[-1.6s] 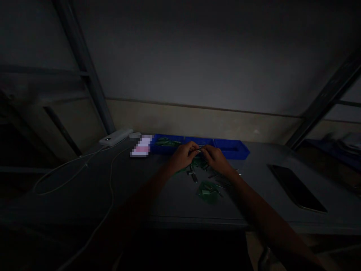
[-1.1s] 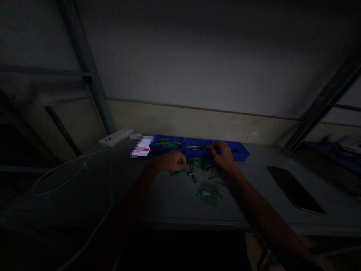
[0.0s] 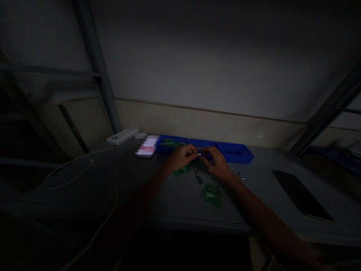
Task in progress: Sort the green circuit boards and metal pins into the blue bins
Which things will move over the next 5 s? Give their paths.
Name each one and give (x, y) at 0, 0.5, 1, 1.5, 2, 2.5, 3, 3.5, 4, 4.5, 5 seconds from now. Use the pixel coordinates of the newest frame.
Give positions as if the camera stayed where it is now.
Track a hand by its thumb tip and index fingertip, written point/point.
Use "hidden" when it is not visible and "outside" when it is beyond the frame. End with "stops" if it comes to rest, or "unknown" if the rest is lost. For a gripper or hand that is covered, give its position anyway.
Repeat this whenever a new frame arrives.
thick metal pin: (199, 180) (199, 180) (199, 180) (199, 179) (201, 173) (202, 174) (197, 153) (201, 155) (200, 154) hidden hidden
left hand: (198, 155)/(197, 154) (200, 158)/(200, 154) (200, 157)/(199, 164) (197, 182)/(200, 182) (199, 178)/(201, 176) (200, 177)/(202, 176) (197, 154)/(198, 154) (198, 153)/(197, 154) (198, 151)/(198, 155) (203, 167)/(202, 164) (202, 169)/(202, 170)
right hand: (201, 158)/(200, 154) (204, 153)/(204, 158) (204, 155)/(204, 156) (216, 150)/(216, 151) (208, 153)/(208, 153) (205, 154)/(207, 155) (208, 150)/(207, 152) (201, 157)/(199, 155) (201, 157)/(199, 154) (215, 149)/(215, 149) (214, 149)/(213, 151)

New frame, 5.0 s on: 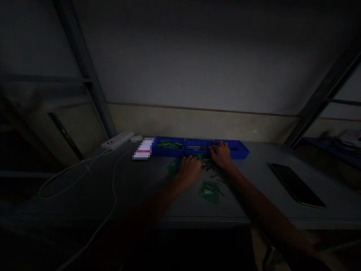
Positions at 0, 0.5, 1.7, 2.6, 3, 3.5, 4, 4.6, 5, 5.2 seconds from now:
green circuit board packet: hidden hidden hidden hidden (196, 162) (192, 150) (198, 146) (193, 153) (197, 148) (193, 150)
left hand: (199, 168)/(200, 169) (193, 151)/(196, 153) (196, 152)/(196, 149) (193, 150)/(195, 155) (197, 161)/(198, 157) (187, 149)/(190, 149) (195, 152)/(198, 152) (191, 148)/(191, 148) (198, 157)/(200, 150) (192, 152)/(193, 144)
right hand: (209, 147)/(209, 149) (199, 153)/(197, 154) (203, 148)/(204, 157) (201, 151)/(202, 155) (217, 140)/(219, 151) (220, 138)/(223, 148) (201, 145)/(203, 153) (203, 154)/(196, 152) (199, 148)/(198, 153) (196, 152)/(194, 155)

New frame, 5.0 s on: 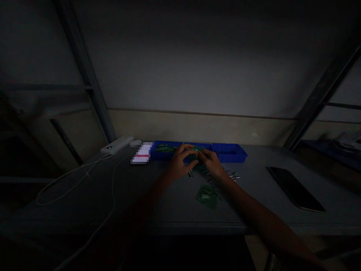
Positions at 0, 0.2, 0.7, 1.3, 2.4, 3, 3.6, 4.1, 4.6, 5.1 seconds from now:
green circuit board packet: (207, 196) (207, 196) (207, 196) (207, 196) (207, 196) (209, 197) (188, 149) (195, 159) (203, 149) (194, 151)
green circuit board packet: (195, 152) (191, 154) (175, 147) (175, 146) hidden hidden hidden hidden hidden hidden
green circuit board packet: (177, 174) (177, 174) (177, 174) (175, 170) (194, 160) (192, 168) stops
left hand: (196, 161)/(197, 154) (190, 156)/(191, 148) (174, 144)/(176, 143) (174, 142)/(176, 139) (194, 153)/(193, 149) (212, 214)/(218, 193) (188, 141)/(189, 143) (195, 151)/(197, 152) (198, 152)/(199, 156) (191, 152)/(193, 150)
right hand: (197, 152)/(196, 157) (194, 156)/(192, 159) (196, 156)/(198, 155) (178, 173)/(175, 159) (203, 160)/(197, 161) (198, 165)/(193, 165) (206, 143)/(199, 151) (199, 150)/(194, 156) (203, 150)/(206, 148) (200, 154)/(199, 153)

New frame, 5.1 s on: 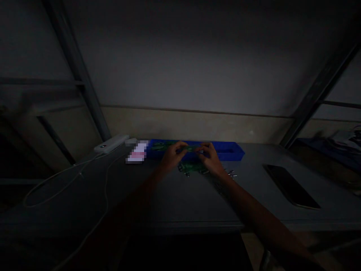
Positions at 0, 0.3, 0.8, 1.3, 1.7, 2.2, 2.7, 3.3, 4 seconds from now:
green circuit board packet: (191, 150) (193, 150) (171, 129) (171, 146) hidden hidden hidden hidden hidden
green circuit board packet: (188, 168) (188, 168) (188, 168) (188, 168) (188, 168) (187, 162) (186, 157) (196, 148) (188, 149)
left hand: (188, 151)/(190, 149) (191, 157)/(195, 151) (170, 131)/(173, 127) (167, 144)/(171, 143) (184, 153)/(187, 151) (192, 166)/(195, 164) (184, 152)/(187, 151) (190, 153)/(191, 154) (188, 149)/(188, 150)
right hand: (197, 152)/(196, 152) (196, 150)/(197, 154) (195, 151)/(195, 144) (195, 150)/(195, 147) (200, 149)/(199, 149) (201, 149)/(200, 150) (197, 152)/(195, 153) (198, 150)/(201, 146) (197, 157)/(192, 156)

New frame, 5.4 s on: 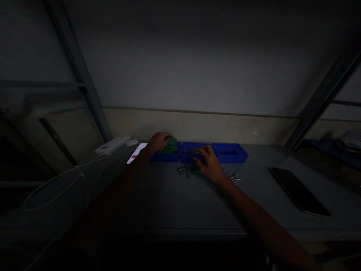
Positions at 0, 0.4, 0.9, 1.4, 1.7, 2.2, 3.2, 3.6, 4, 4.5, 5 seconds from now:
green circuit board packet: (197, 172) (197, 172) (200, 169) (190, 156) (189, 158) (194, 154) (188, 153) (190, 153) (189, 152) (168, 143) (170, 147)
left hand: (169, 139)/(174, 138) (170, 145)/(174, 143) (171, 145)/(170, 148) (184, 147)/(187, 150) (187, 155)/(189, 150) (193, 161)/(197, 159) (190, 155)/(191, 151) (190, 154)/(191, 151) (189, 155)/(190, 152) (164, 144)/(164, 135) (163, 150)/(165, 147)
right hand: (195, 158)/(192, 150) (198, 163)/(196, 160) (199, 173)/(193, 171) (197, 158)/(189, 154) (192, 162)/(188, 159) (196, 152)/(194, 161) (195, 155)/(197, 160) (194, 158)/(195, 158) (193, 154)/(199, 159) (193, 157)/(195, 160) (198, 159)/(199, 161)

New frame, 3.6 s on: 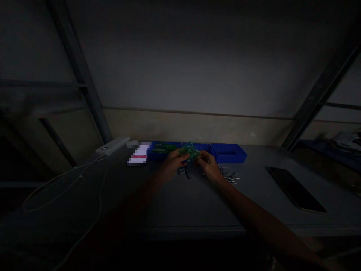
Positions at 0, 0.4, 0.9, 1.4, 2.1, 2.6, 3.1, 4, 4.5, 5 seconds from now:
green circuit board packet: (191, 153) (190, 152) (169, 143) (171, 148) hidden hidden hidden hidden hidden hidden
short metal pin: hidden hidden (181, 170) (181, 170) (181, 170) hidden hidden (189, 162) (191, 162) (200, 155)
left hand: (191, 154)/(192, 151) (190, 155)/(191, 152) (166, 144)/(165, 136) (164, 150)/(166, 147) (160, 149)/(159, 152) (188, 168)/(190, 168) unknown
right hand: (195, 158)/(196, 158) (195, 154)/(200, 159) (194, 157)/(196, 160) (199, 159)/(199, 161) (216, 147)/(214, 146) (208, 154)/(208, 155) (201, 157)/(200, 158) (191, 165)/(189, 160) (192, 161)/(193, 167) (199, 156)/(200, 156)

